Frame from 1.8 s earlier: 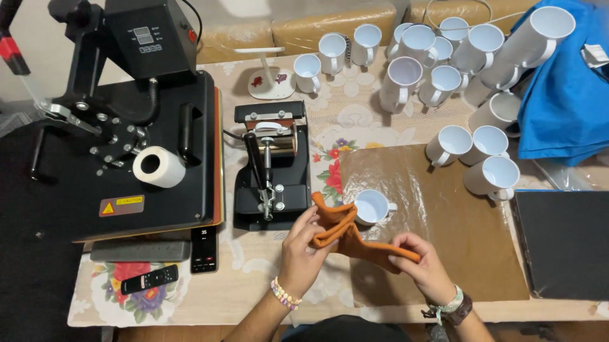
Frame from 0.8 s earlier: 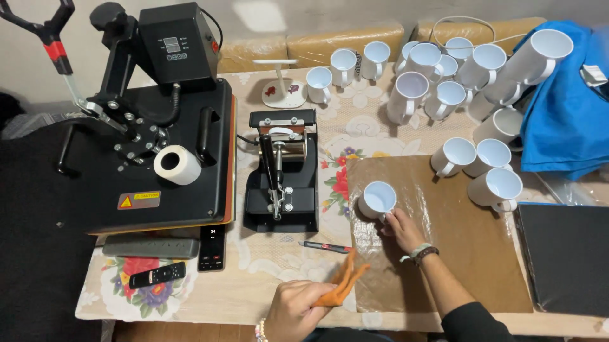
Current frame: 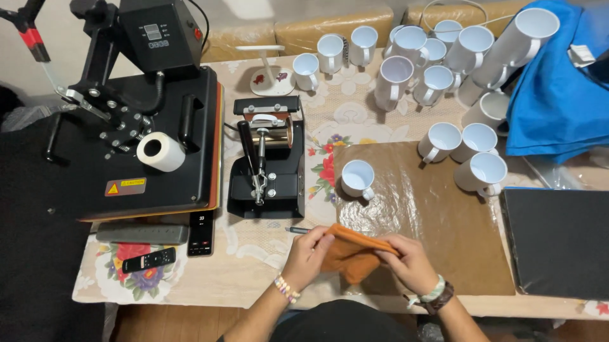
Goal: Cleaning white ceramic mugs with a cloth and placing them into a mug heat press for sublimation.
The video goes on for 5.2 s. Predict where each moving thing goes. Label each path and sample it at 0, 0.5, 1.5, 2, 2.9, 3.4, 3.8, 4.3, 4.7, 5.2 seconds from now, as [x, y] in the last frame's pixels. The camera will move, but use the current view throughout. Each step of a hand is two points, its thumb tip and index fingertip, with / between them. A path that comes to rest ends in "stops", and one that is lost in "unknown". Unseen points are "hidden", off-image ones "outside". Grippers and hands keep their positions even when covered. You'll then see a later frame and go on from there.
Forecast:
orange cloth: [354, 253] [362, 256] [339, 259] [335, 251] [320, 244] [313, 249] [335, 236] [341, 233] [334, 245] [345, 243]
red and black utility knife: [300, 230] [311, 237] [200, 243] stops
left hand: [332, 237]/[339, 237] [309, 248]/[327, 233] [332, 250]/[326, 236] [315, 250]/[307, 242] [280, 247]/[268, 250] [290, 250]/[262, 253] [301, 247]/[271, 247] [300, 224]/[307, 214] [328, 236]/[334, 220] [348, 266]/[351, 248]
right hand: [377, 250]/[372, 244] [372, 258]/[370, 251] [342, 249]/[338, 240] [347, 256]/[338, 248] [350, 256]/[359, 248] [352, 240]/[345, 233] [376, 233]/[374, 227] [381, 211]/[390, 197] [356, 227]/[339, 228] [354, 239]/[347, 246]

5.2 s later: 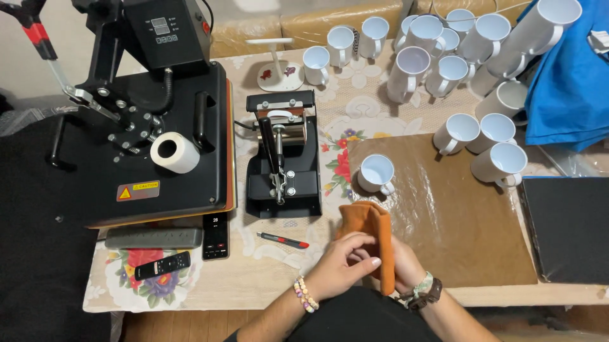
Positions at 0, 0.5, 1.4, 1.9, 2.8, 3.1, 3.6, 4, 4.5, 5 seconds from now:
orange cloth: [369, 237] [373, 251] [310, 183] stops
left hand: [378, 261]/[378, 243] [350, 246]/[355, 235] [279, 112]/[276, 123] [279, 117]/[273, 121] [278, 120]/[273, 122] stops
right hand: [376, 233]/[369, 240] [373, 224]/[359, 229] [310, 171]/[323, 172] [310, 168]/[320, 174] [310, 168]/[322, 169] stops

